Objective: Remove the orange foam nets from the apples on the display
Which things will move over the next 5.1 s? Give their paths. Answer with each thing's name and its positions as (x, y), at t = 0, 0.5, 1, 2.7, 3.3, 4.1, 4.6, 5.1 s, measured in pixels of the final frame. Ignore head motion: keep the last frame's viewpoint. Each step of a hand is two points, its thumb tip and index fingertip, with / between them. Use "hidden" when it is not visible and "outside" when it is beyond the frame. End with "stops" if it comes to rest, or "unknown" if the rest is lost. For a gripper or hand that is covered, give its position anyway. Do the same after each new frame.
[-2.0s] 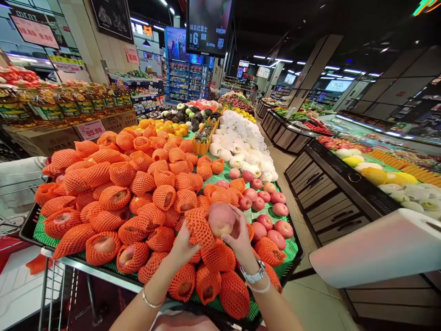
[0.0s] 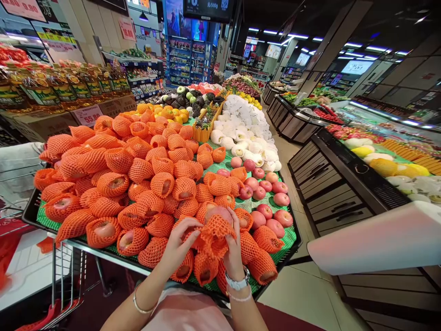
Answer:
orange foam net: (215, 234) (207, 233) (217, 224) (207, 225) (199, 229) (201, 229) (195, 230) (195, 226)
pink-red apple: (218, 222) (209, 226) (219, 223) (208, 223) (197, 228) (201, 230) (197, 230) (195, 225)
left hand: (199, 229)/(202, 228) (198, 211)/(197, 215) (199, 218)/(204, 213) (186, 238)/(188, 207) (178, 220)/(193, 210) (186, 218)/(196, 212) (187, 220)/(195, 211) (181, 216)/(186, 210)
right hand: (226, 229)/(230, 209) (224, 237)/(220, 216) (235, 223)/(221, 217) (228, 223)/(221, 210) (219, 224)/(212, 220) (215, 225)/(213, 224) (206, 229)/(200, 220) (210, 248)/(213, 212)

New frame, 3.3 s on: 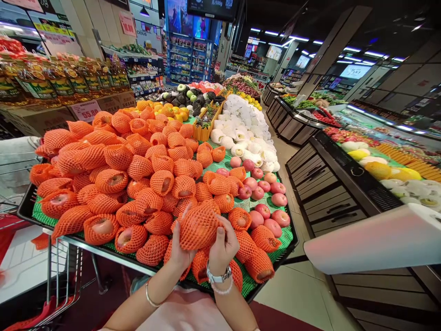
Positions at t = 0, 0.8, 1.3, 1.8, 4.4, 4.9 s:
left hand: (178, 218)/(192, 209) (186, 216)/(195, 211) (186, 219)/(194, 210) (181, 214)/(186, 208) outside outside
right hand: (219, 223)/(212, 219) (215, 223)/(213, 223) (205, 227)/(200, 219) (210, 246)/(213, 210) unknown

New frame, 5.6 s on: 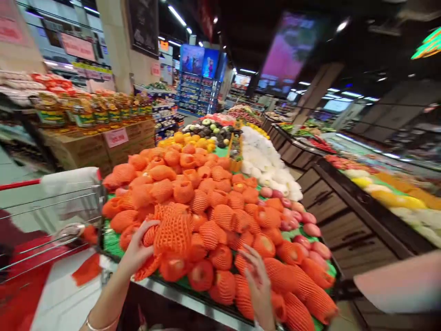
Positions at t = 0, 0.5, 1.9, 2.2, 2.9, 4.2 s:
bunch of orange foam nets: (167, 234) (285, 251) (286, 237) (313, 249) stops
orange foam net: hidden (302, 262) (375, 307) (353, 288) (354, 313) (357, 302)
left hand: (159, 239)/(159, 224) (266, 262)/(279, 249) (278, 239)/(274, 223) (293, 242)/(270, 220) (342, 293)/(319, 285) (342, 301)/(341, 306)
right hand: (243, 266)/(239, 253) (306, 268)/(300, 256) (385, 308)/(363, 295) (366, 287)/(346, 274) (380, 302)/(348, 294) (371, 306)/(371, 311)

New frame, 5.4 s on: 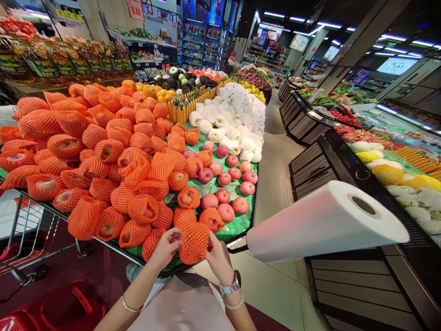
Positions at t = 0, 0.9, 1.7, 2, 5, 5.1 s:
orange foam net: (194, 243) (188, 245) hidden hidden (178, 227) (175, 229)
pink-red apple: (250, 177) (250, 177) (250, 177) (252, 175) (192, 219) (191, 220)
right hand: (203, 249)/(198, 239) (205, 250)/(204, 237) (247, 164)/(252, 165) (251, 166)/(258, 167) (193, 234)/(194, 213) (189, 235)/(191, 217)

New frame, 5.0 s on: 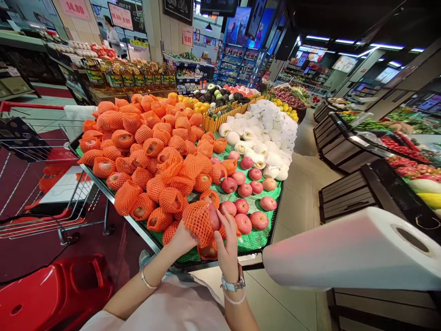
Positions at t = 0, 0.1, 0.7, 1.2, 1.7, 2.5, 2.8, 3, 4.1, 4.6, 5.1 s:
orange foam net: (198, 222) (197, 221) (200, 224) (202, 221) (203, 219) (227, 210) (229, 153) (224, 147) hidden hidden hidden
orange foam net: (127, 197) (127, 197) (127, 197) (127, 197) (127, 197) (127, 197) (127, 197) (127, 197) (170, 206) (201, 219) (200, 225)
pink-red apple: (212, 218) (211, 218) (205, 221) (202, 221) (203, 219) (227, 209) (228, 153) (223, 147) hidden hidden hidden
left hand: (204, 233)/(207, 220) (203, 232)/(207, 221) (201, 229)/(205, 219) (203, 230)/(199, 217) (198, 220)/(197, 213) (203, 258)/(214, 232) (146, 229)/(153, 219) (123, 234)/(130, 224) (144, 193)/(142, 202) (189, 213)/(192, 214) (175, 216)/(182, 222)
right hand: (214, 229)/(217, 210) (211, 229)/(215, 213) (212, 232)/(216, 229) (219, 228)/(227, 221) (219, 224)/(219, 226) (242, 215)/(232, 206) (232, 146)/(236, 144) (222, 139)/(226, 136) (190, 213)/(188, 215) (213, 223)/(217, 209) (208, 233)/(208, 218)

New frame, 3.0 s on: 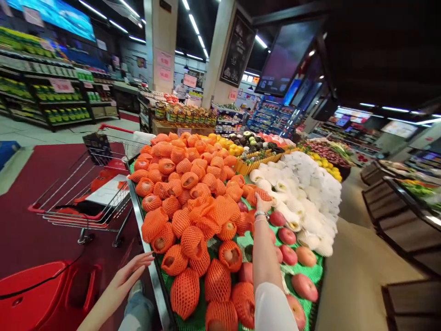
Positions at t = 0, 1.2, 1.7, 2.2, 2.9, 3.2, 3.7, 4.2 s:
orange foam net: (154, 224) (192, 247) (220, 276) (216, 281) (213, 292) (212, 291) (192, 273) (190, 267)
left hand: (146, 265)/(153, 254) (179, 231)/(173, 238) (214, 268)/(216, 270) (197, 263)/(201, 272) (215, 294)/(222, 305) (217, 292)/(221, 297) (202, 260)/(207, 267) (188, 256)/(192, 258)
right hand: (258, 187)/(261, 185) (216, 269)/(213, 270) (237, 291)/(245, 274) (228, 302)/(230, 279) (212, 314)/(225, 276) (212, 311)/(231, 273) (257, 272)/(258, 264) (241, 267)/(255, 260)

